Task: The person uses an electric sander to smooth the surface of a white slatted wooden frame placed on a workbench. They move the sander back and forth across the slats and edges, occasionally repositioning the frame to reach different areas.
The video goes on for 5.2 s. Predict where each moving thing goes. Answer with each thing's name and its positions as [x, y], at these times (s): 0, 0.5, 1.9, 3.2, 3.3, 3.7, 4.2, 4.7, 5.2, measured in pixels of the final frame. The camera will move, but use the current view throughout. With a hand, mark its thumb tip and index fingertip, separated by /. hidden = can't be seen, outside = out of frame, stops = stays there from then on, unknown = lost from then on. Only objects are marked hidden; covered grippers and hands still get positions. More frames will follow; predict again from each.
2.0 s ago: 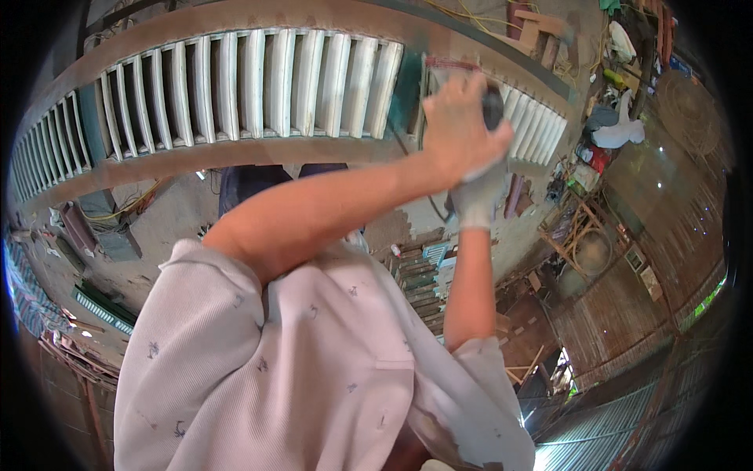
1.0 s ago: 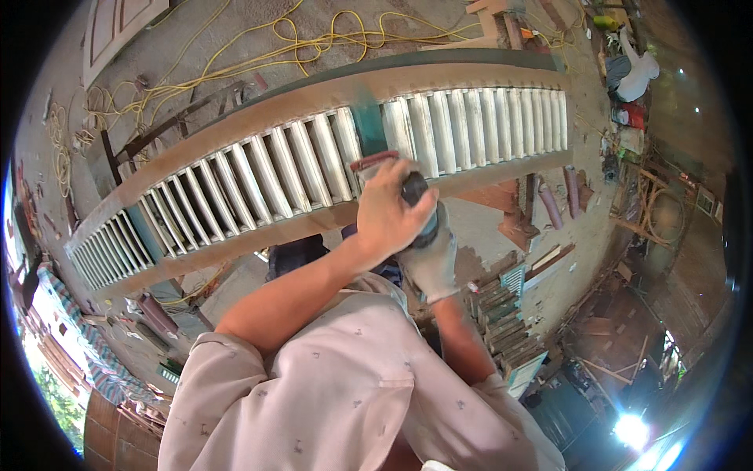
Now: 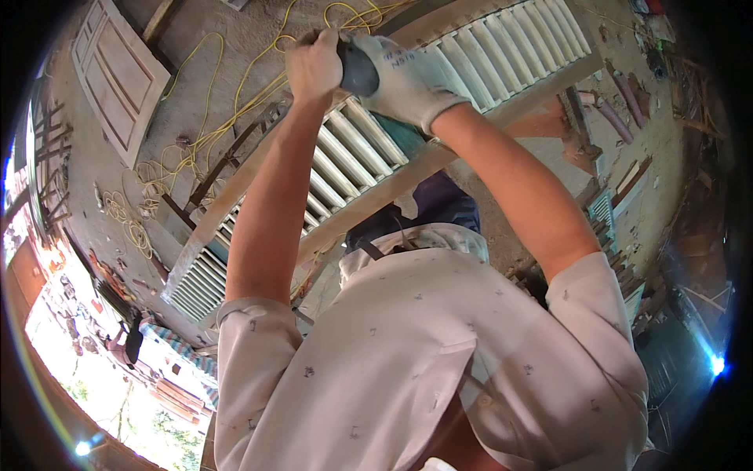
dark handheld electric sander: [356, 68] [381, 80] [404, 89] [399, 75] [413, 100] [388, 72] [416, 94] [418, 96] [416, 90]
left hand: [330, 40]/[336, 38] [327, 30]/[329, 24] [370, 41]/[366, 47] [371, 25]/[376, 36] [378, 39]/[388, 50] [360, 24]/[359, 32] [392, 43]/[391, 52] stops
right hand: [357, 81]/[350, 38] [399, 87]/[397, 40] [420, 116]/[429, 76] [380, 96]/[385, 41] [392, 120]/[401, 71] [367, 92]/[369, 42] [398, 119]/[410, 68] stops

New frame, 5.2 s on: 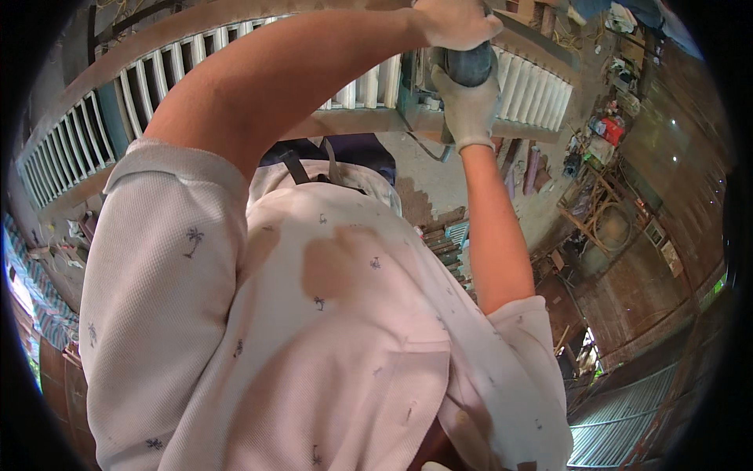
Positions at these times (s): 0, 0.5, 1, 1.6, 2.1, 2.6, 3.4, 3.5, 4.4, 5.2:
dark handheld electric sander: [461, 67] [455, 70] [456, 45] [454, 59] [454, 35] [458, 19] [440, 117] [442, 99] [444, 38] [460, 66]
left hand: [489, 25]/[466, 28] [486, 23]/[464, 25] [480, 11]/[462, 2] [472, 4]/[456, 5] outside outside [475, 132]/[469, 95] [474, 106]/[470, 72] [437, 110]/[430, 76] [469, 106]/[449, 93]
right hand: [433, 69]/[465, 52] [426, 70]/[460, 51] [426, 47]/[464, 26] [432, 65]/[470, 31] [431, 46]/[468, 10] [433, 18]/outside [420, 149]/[450, 128] [415, 128]/[449, 105] [420, 48]/[487, 55] [490, 58]/[455, 31]

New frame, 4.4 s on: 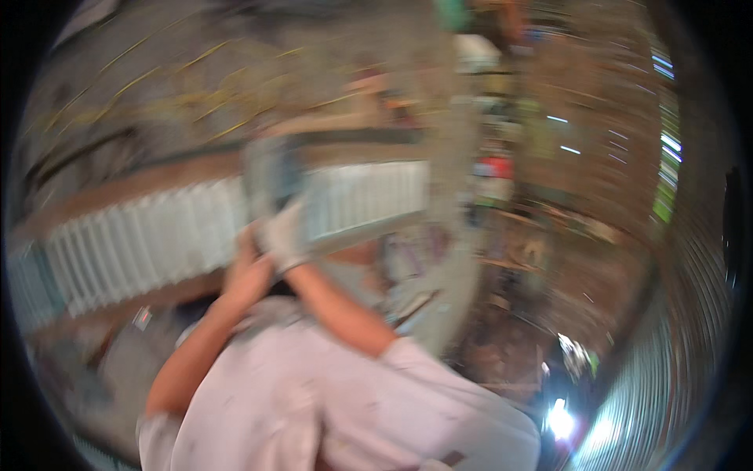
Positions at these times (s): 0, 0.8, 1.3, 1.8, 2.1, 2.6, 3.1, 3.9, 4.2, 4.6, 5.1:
dark handheld electric sander: [274, 183] [292, 204] [284, 206] [286, 184] [282, 202] [271, 182] [275, 206] [284, 243] [285, 208] [286, 204] [290, 210]
left hand: [279, 253]/[273, 220] [310, 237]/[294, 228] [305, 250]/[291, 240] [304, 229]/[291, 218] [298, 248]/[285, 237] [298, 225]/[285, 219] [300, 244]/[286, 236] [309, 278]/[295, 269] [310, 247]/[296, 234] [312, 243]/[296, 227] [313, 249]/[301, 240]
right hand: [259, 197]/[318, 180] [313, 188]/[277, 175] [312, 196]/[279, 181] [311, 182]/[278, 163] [306, 196]/[272, 182] [292, 172]/[261, 159] [294, 193]/[263, 186] [296, 227]/[273, 226] [310, 200]/[275, 192] [311, 189]/[275, 183] [315, 201]/[280, 188]

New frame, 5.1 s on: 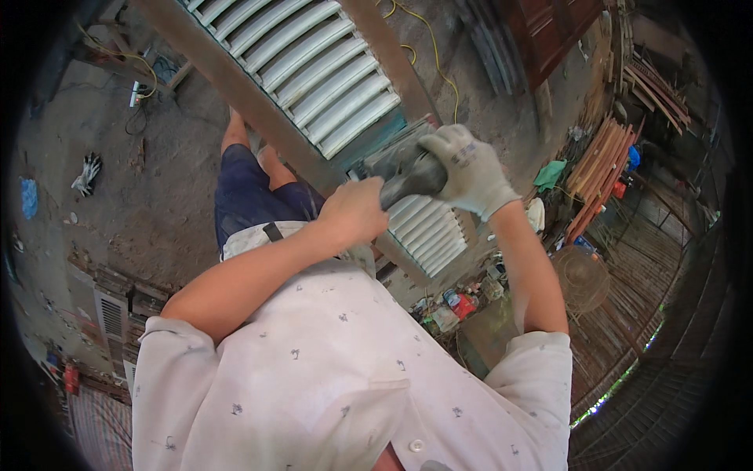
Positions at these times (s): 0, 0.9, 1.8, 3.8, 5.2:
dark handheld electric sander: [404, 167] [430, 147] [431, 131] [380, 163] [275, 162]
left hand: [380, 214]/[371, 197] [408, 195]/[397, 183] [409, 176]/[398, 163] [352, 197]/[348, 187] [283, 174]/[293, 142]
right hand: [431, 184]/[425, 146] [454, 168]/[454, 127] [455, 148]/[451, 108] [417, 172]/[410, 130] [278, 179]/[299, 144]

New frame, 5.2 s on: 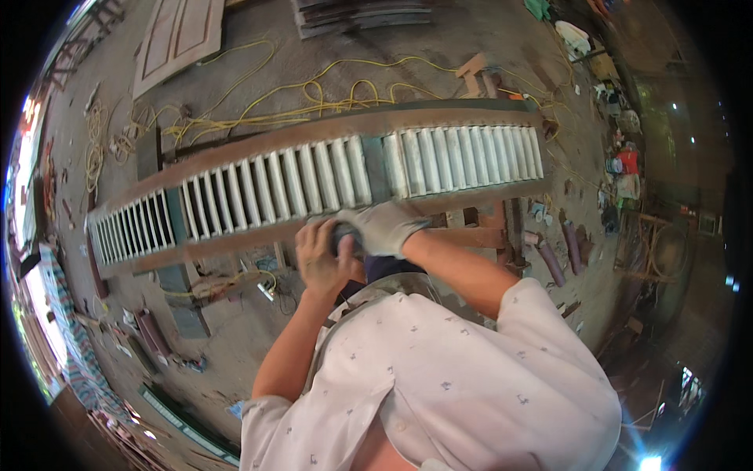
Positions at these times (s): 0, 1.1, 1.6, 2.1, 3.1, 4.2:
dark handheld electric sander: [344, 238] [318, 239] [203, 257] [171, 269] [165, 271] [195, 281]
long wooden shutter with white slats: [273, 186] [273, 186] [273, 186] [273, 186] [273, 186] [318, 180]
left hand: [349, 238]/[336, 222] [288, 226]/[292, 229] [174, 246]/[182, 243] [151, 257]/[160, 255] [144, 255]/[157, 256] [106, 247]/[111, 255]
right hand: [357, 242]/[348, 218] [339, 251]/[322, 218] [214, 272]/[210, 239] [182, 281]/[165, 251] [170, 285]/[159, 256] [196, 302]/[209, 266]

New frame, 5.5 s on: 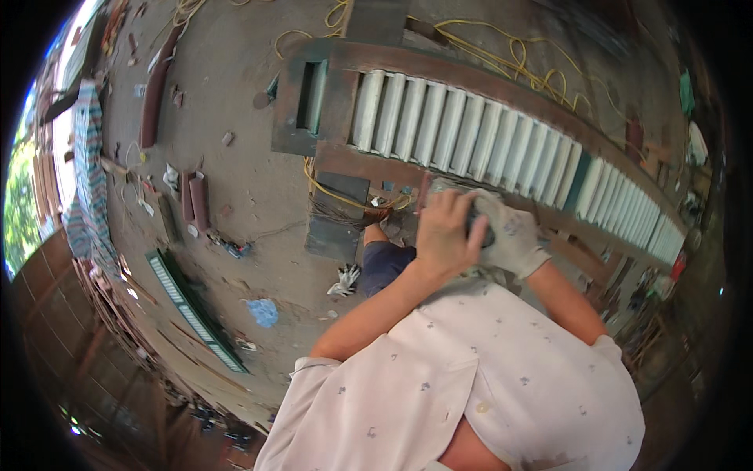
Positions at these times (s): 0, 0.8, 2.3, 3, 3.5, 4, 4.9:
dark handheld electric sander: [461, 214] hidden [359, 144] [453, 190] [441, 195] [330, 156] [348, 144]
left hand: [474, 211]/[469, 193] [435, 171]/[427, 162] [326, 117]/[336, 114] [435, 158]/[436, 150] [413, 174]/[414, 163] [306, 117]/[312, 114] [353, 100]/[341, 94]
right hand: [473, 243]/[473, 202] [441, 211]/[440, 173] [358, 166]/[347, 129] [459, 206]/[457, 162] [439, 216]/[438, 172] [350, 189]/[362, 161] [312, 187]/[333, 169]

